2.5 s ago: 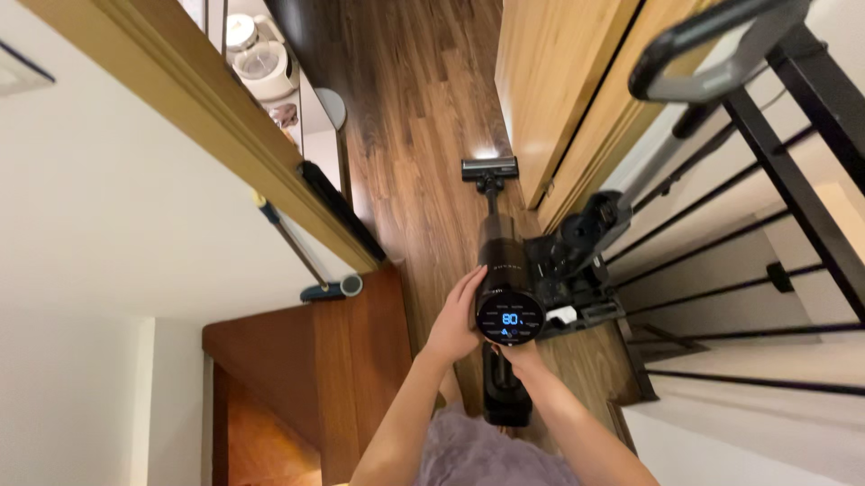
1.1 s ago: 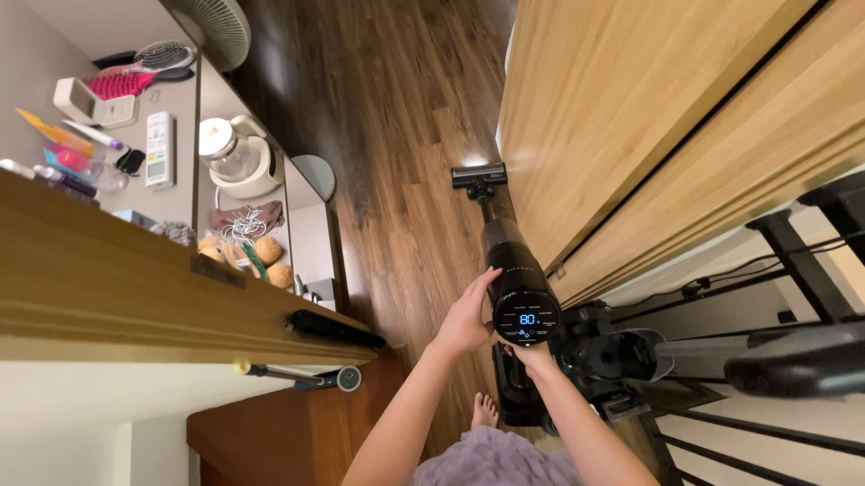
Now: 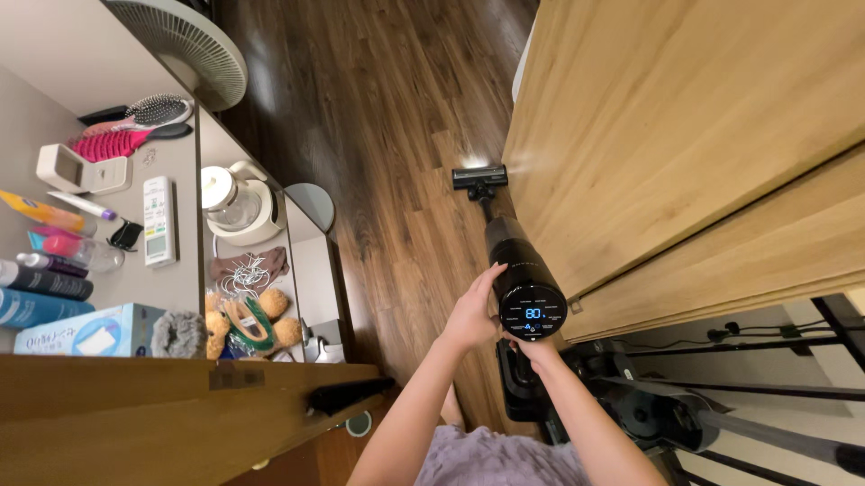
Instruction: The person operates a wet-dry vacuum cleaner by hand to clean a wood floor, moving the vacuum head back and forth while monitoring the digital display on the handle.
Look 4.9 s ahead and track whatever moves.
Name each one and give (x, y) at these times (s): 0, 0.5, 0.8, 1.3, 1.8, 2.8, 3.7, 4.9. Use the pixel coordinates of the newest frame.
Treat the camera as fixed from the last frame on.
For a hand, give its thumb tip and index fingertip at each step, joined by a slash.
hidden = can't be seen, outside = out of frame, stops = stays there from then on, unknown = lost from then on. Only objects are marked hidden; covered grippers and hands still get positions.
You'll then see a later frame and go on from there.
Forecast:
black cordless stick vacuum: (516, 263) (490, 228) (488, 207) (492, 180) (489, 160) (485, 146) (485, 133) (481, 112)
left hand: (497, 320)/(503, 265) (464, 271)/(472, 220) (462, 243)/(469, 195) (471, 207)/(478, 161) (473, 193)/(475, 135) (472, 183)/(472, 123) (475, 166)/(474, 109) (471, 137)/(468, 83)
right hand: (502, 330)/(505, 329) (479, 294)/(484, 294) (474, 273)/(479, 273) (477, 249)/(483, 246) (465, 228)/(469, 226) (463, 211)/(466, 211) (466, 202)/(469, 200) (464, 180)/(466, 179)

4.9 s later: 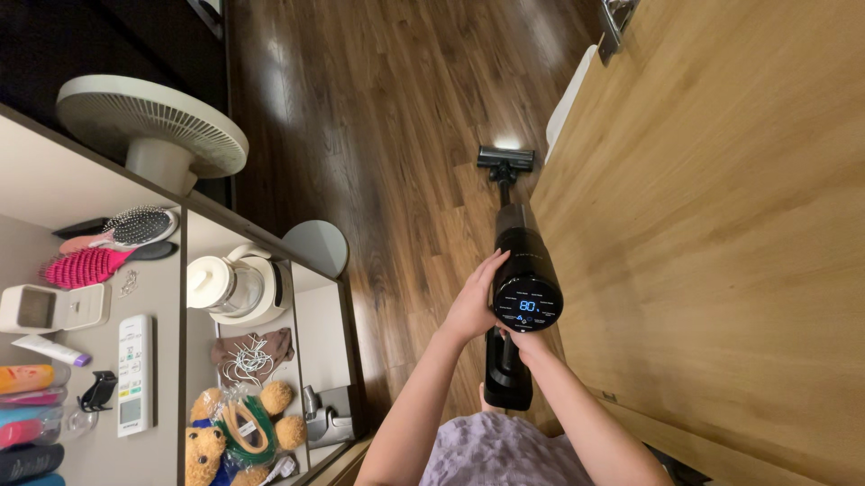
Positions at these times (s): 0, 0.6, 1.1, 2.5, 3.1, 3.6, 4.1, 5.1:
black cordless stick vacuum: (520, 254) (520, 233) (520, 204) (520, 247) (522, 306) (532, 339) (535, 345) (527, 360)
left hand: (506, 322)/(506, 251) (506, 298)/(505, 228) (508, 264)/(506, 197) (499, 310)/(500, 251) (495, 380)/(503, 322) (508, 424)/(518, 363) (516, 438)/(517, 375) (515, 454)/(501, 398)
right hand: (495, 317)/(497, 317) (496, 298)/(497, 297) (498, 271)/(504, 267) (500, 310)/(502, 312) (497, 364)/(500, 366) (505, 399)/(509, 398) (512, 407)/(516, 407) (513, 416)/(515, 415)

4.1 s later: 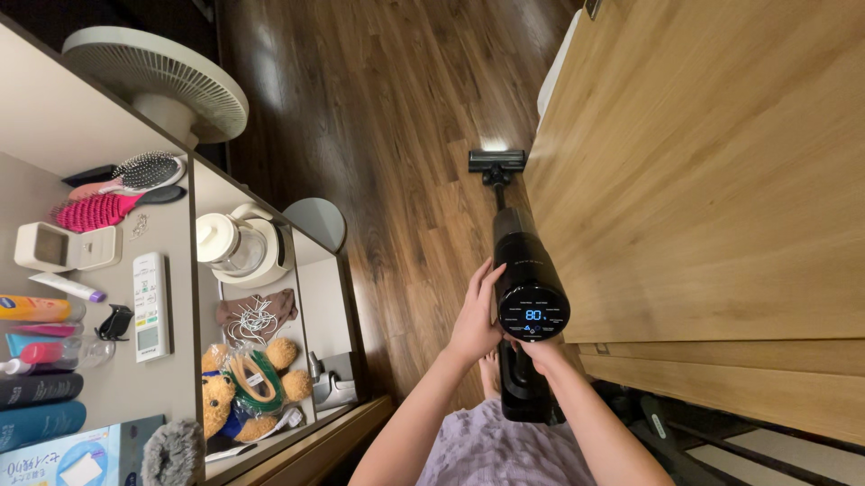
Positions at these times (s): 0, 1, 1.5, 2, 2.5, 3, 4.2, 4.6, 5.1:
black cordless stick vacuum: (520, 258) (513, 272) (503, 325) (500, 313) (491, 263) (483, 194) (494, 273) (496, 347) (528, 421)
left hand: (504, 327)/(502, 265) (504, 343)/(489, 288) (488, 415)/(471, 357) (498, 403)/(465, 350) (492, 338)/(465, 287) (486, 264)/(460, 219) (485, 374)/(469, 313) (486, 470)/(465, 401) outside
right hand: (503, 330)/(506, 329) (503, 338)/(506, 337) (504, 393)/(517, 372) (524, 375)/(537, 326) (508, 321)/(511, 299) (483, 261)/(483, 258) (503, 338)/(510, 326) (502, 409)/(510, 394) (523, 483)/(530, 453)

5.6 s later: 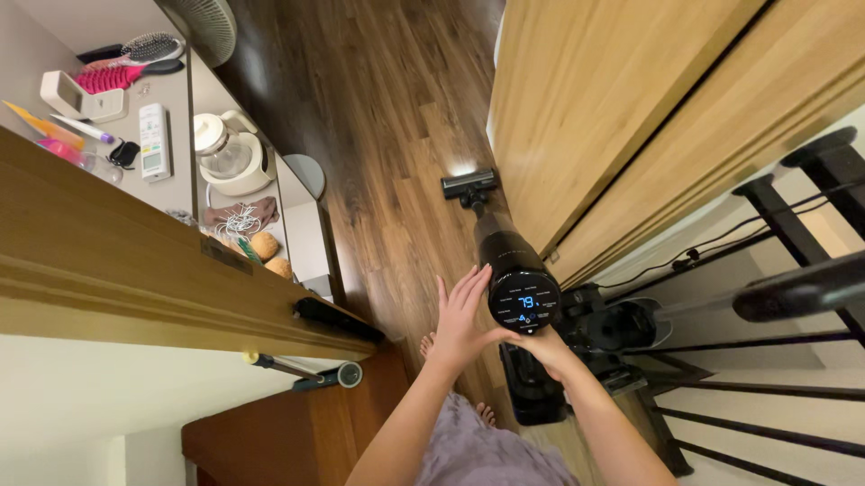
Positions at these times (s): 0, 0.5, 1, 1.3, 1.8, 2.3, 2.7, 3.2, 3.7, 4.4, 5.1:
black cordless stick vacuum: (508, 257) (515, 258) (470, 239) (449, 220) (435, 184) (455, 218) (475, 258) (479, 289) (450, 274) (383, 186) (372, 138)
left hand: (515, 339)/(486, 268) (543, 343)/(496, 271) (499, 309)/(443, 257) (472, 283)/(423, 231) (451, 239)/(424, 183) (476, 283)/(475, 221) (508, 336)/(505, 269) (522, 380)/(484, 306) (487, 352)/(437, 289) (402, 235)/(365, 182) (392, 171)/(356, 124)
right hand: (509, 336)/(512, 315) (531, 333)/(547, 307) (502, 306)/(514, 257) (475, 285)/(485, 250) (445, 247)/(450, 237) (463, 277)/(465, 262) (492, 327)/(495, 316) (519, 361)/(519, 342) (491, 332)/(497, 313) (415, 254)/(417, 240) (404, 208)/(408, 190)

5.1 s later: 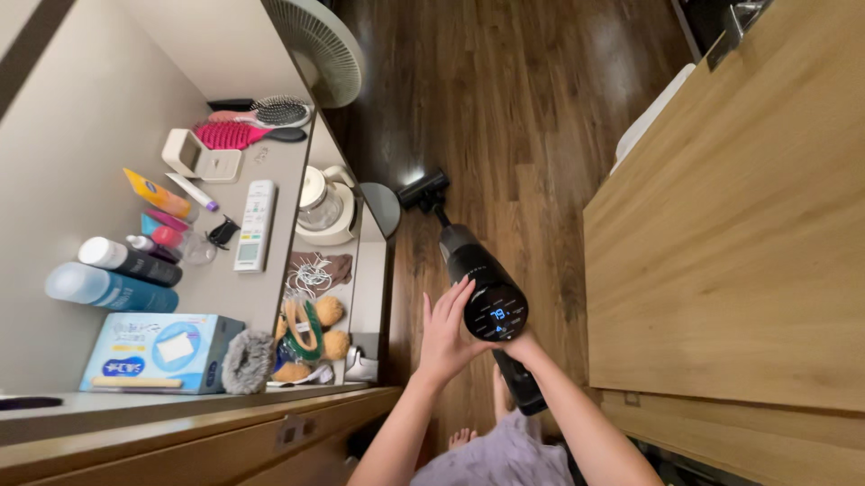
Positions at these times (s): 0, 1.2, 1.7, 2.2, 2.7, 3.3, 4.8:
black cordless stick vacuum: (474, 267) (480, 146) (467, 106) (453, 78) (433, 70) (413, 68) (416, 83)
left hand: (497, 348)/(470, 283) (506, 175)/(481, 129) (497, 136)/(467, 88) (489, 103)/(454, 63) (470, 93)/(431, 62) (451, 93)/(414, 69) (450, 93)/(427, 55)
right hand: (483, 341)/(492, 317) (514, 201)/(515, 187) (506, 150)/(507, 143) (492, 113)/(486, 103) (471, 97)/(453, 76) (451, 92)/(429, 69) (454, 123)/(450, 113)

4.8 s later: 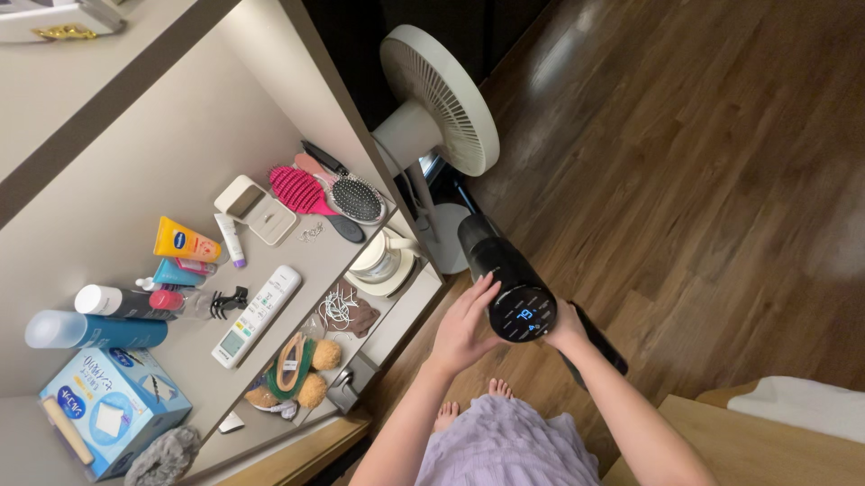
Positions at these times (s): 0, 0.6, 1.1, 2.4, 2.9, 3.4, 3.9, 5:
black cordless stick vacuum: (497, 265) (497, 272) (498, 270) (493, 235) (498, 237) (524, 243) (524, 244) (507, 239)
left hand: (503, 342)/(497, 284) (497, 361)/(511, 289) (498, 357)/(511, 291) (503, 301)/(479, 256) (504, 306)/(488, 256) (543, 318)/(531, 253) (549, 320)/(520, 256) (541, 307)/(496, 258)
right hand: (533, 320)/(539, 300) (517, 335)/(530, 314) (502, 336)/(507, 335) (517, 284)/(525, 246) (521, 290)/(526, 276) (546, 304)/(550, 293) (567, 299)/(569, 286) (552, 281)/(541, 237)

